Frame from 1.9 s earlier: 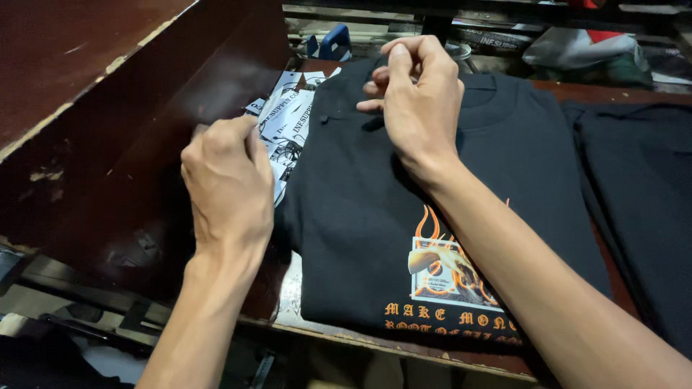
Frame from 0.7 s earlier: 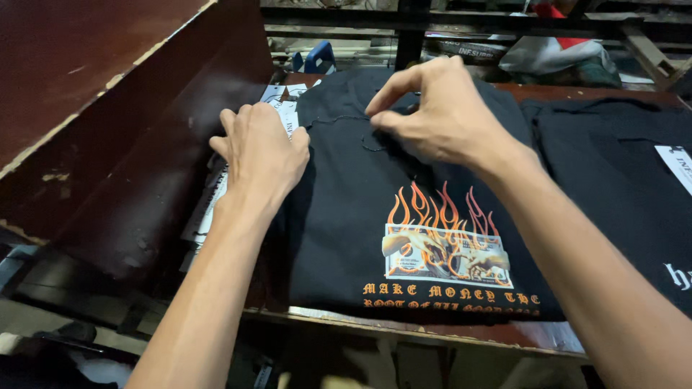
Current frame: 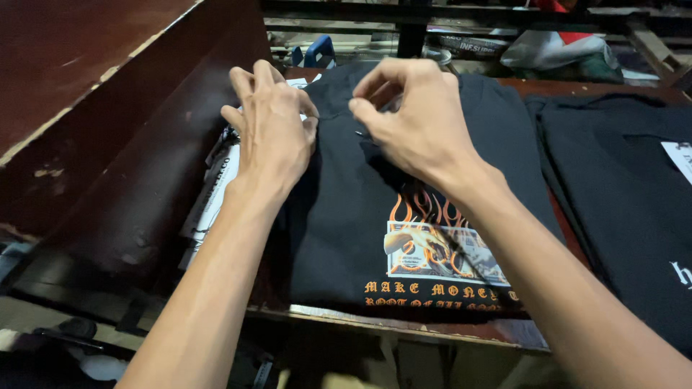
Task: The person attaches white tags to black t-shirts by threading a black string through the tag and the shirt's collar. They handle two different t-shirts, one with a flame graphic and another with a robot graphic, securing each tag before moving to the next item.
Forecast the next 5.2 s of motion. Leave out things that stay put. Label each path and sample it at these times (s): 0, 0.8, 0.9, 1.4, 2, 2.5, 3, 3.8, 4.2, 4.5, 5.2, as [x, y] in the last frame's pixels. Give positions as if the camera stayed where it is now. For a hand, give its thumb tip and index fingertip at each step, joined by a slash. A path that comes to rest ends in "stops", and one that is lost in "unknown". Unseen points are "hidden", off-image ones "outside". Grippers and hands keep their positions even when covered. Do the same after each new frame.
white paper hang tag: hidden hidden hidden hidden hidden [272, 157] [272, 157] [272, 157] [283, 128] [309, 144] [357, 171]
black tag string: [339, 117] [344, 130] [344, 129] [351, 126] [357, 145] [358, 152] [359, 151] [356, 150] [354, 149] [356, 145] [374, 145]
left hand: [301, 123]/[317, 122] [338, 123]/[337, 129] [339, 120]/[339, 132] [351, 118]/[346, 138] [335, 179]/[336, 187] [306, 202]/[305, 211] [282, 216]/[281, 221] [289, 147]/[265, 138] [291, 135]/[268, 130] [324, 142]/[310, 141] [362, 155]/[356, 125]
right hand: [351, 103]/[354, 110] [336, 109]/[335, 125] [337, 105]/[335, 123] [349, 109]/[341, 121] [381, 110]/[372, 127] [399, 101]/[389, 116] [426, 97]/[420, 107] [397, 114]/[399, 116] [395, 126]/[390, 122] [391, 126]/[385, 123] [381, 136]/[371, 133]

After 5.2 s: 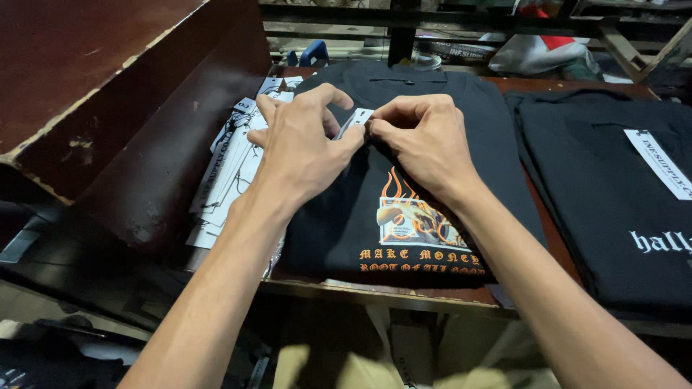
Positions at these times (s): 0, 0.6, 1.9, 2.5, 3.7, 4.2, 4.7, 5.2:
white paper hang tag: [353, 123] [366, 122] [344, 149] [342, 166] [340, 153] [341, 154] [344, 154] [347, 155]
black tag string: [367, 130] [369, 125] [366, 114] [364, 121] [346, 115] [333, 105] [331, 108] [336, 111]
left hand: [356, 137]/[350, 112] [361, 118]/[364, 118] [343, 102]/[352, 110] [356, 113]/[364, 114] [314, 104]/[327, 103] [285, 93]/[298, 99] [256, 97]/[274, 104] [242, 88]/[249, 94]
right hand: [373, 121]/[364, 118] [368, 121]/[363, 118] [370, 119]/[367, 132] [372, 126]/[364, 126] [369, 127]/[363, 129] [366, 119]/[364, 137] [369, 120]/[369, 139] [376, 124]/[374, 139]

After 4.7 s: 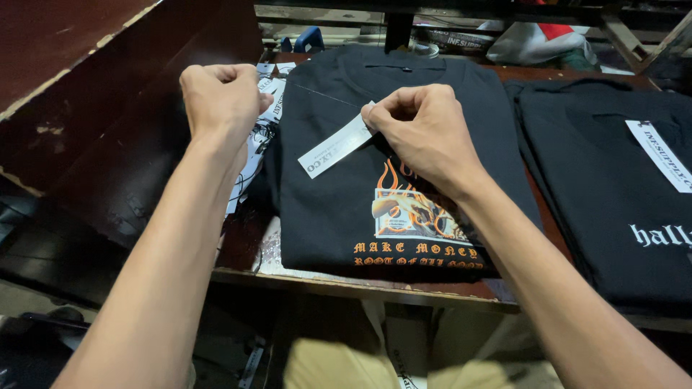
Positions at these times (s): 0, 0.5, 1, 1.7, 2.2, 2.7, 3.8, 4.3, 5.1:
white paper hang tag: [337, 144] [340, 145] [342, 143] [293, 202] stops
black tag string: [324, 95] [329, 98] [332, 98] [366, 103] [373, 104] [387, 92] [407, 71] stops
left hand: [245, 83]/[264, 90] [230, 73]/[237, 80] [229, 90]/[226, 74] [369, 76]/[366, 81] [382, 85]/[375, 104] [382, 74]/[387, 85] [390, 67]/[387, 82] [395, 65]/[396, 77] [392, 67]/[394, 78]
right hand: [364, 108]/[364, 128] [371, 112]/[369, 129] [381, 111]/[373, 126] [385, 99]/[375, 96] [381, 88]/[376, 95] [398, 78]/[393, 83] [411, 62]/[407, 67] [414, 67]/[409, 70] [416, 68]/[411, 75]

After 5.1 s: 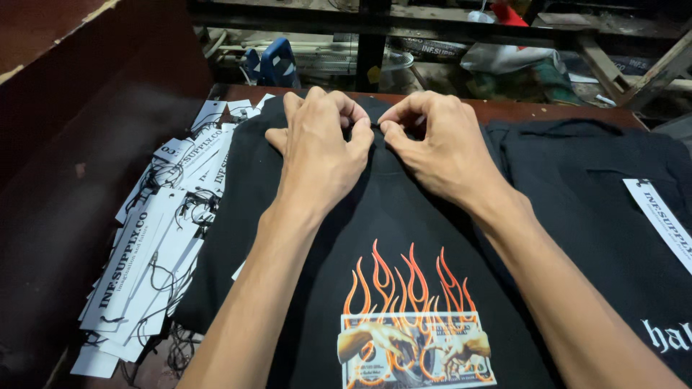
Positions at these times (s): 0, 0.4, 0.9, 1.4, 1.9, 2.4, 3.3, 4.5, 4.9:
black tag string: [376, 128] [378, 144] [380, 150] [381, 153] [382, 153] [381, 152] [380, 152] [380, 151] [381, 157]
left hand: [359, 122]/[362, 134] [362, 141]/[365, 152] [370, 157]/[366, 162] [368, 156]/[364, 163] [376, 156]/[372, 159] [369, 155]/[369, 162] [373, 156]/[372, 158] [365, 158]/[372, 159] [366, 160]/[371, 163]
right hand: [388, 123]/[382, 129] [390, 142]/[386, 148] [391, 147]/[388, 143] [387, 150]/[389, 148] [387, 151]/[388, 148] [385, 147]/[388, 149] [391, 148]/[387, 145] [386, 143]/[386, 148] [388, 152]/[382, 151]

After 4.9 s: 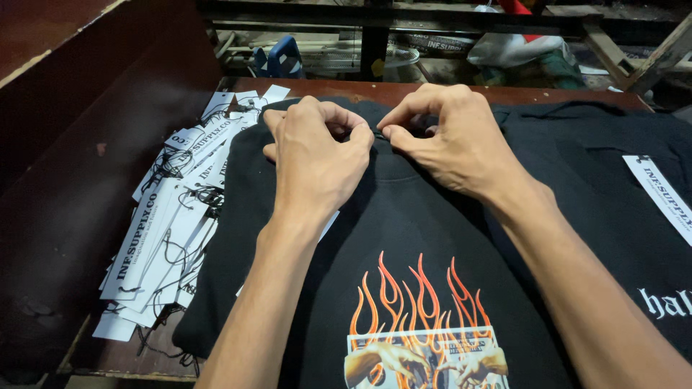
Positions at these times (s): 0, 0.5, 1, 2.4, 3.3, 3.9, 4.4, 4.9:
left hand: [365, 137]/[370, 141] [359, 128]/[373, 137] [370, 127]/[378, 135] [363, 124]/[374, 126] [364, 124]/[367, 137] [367, 120]/[371, 130] [358, 124]/[375, 131] [366, 125]/[378, 135]

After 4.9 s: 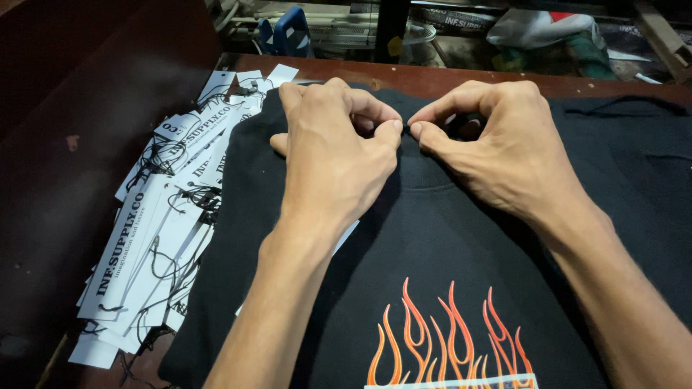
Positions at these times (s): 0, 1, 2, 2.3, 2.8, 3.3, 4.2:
left hand: [390, 123]/[403, 134] [397, 119]/[404, 131] [403, 131]/[402, 146] [404, 130]/[399, 137] [397, 130]/[407, 144] [400, 138]/[417, 143] [402, 131]/[403, 139]

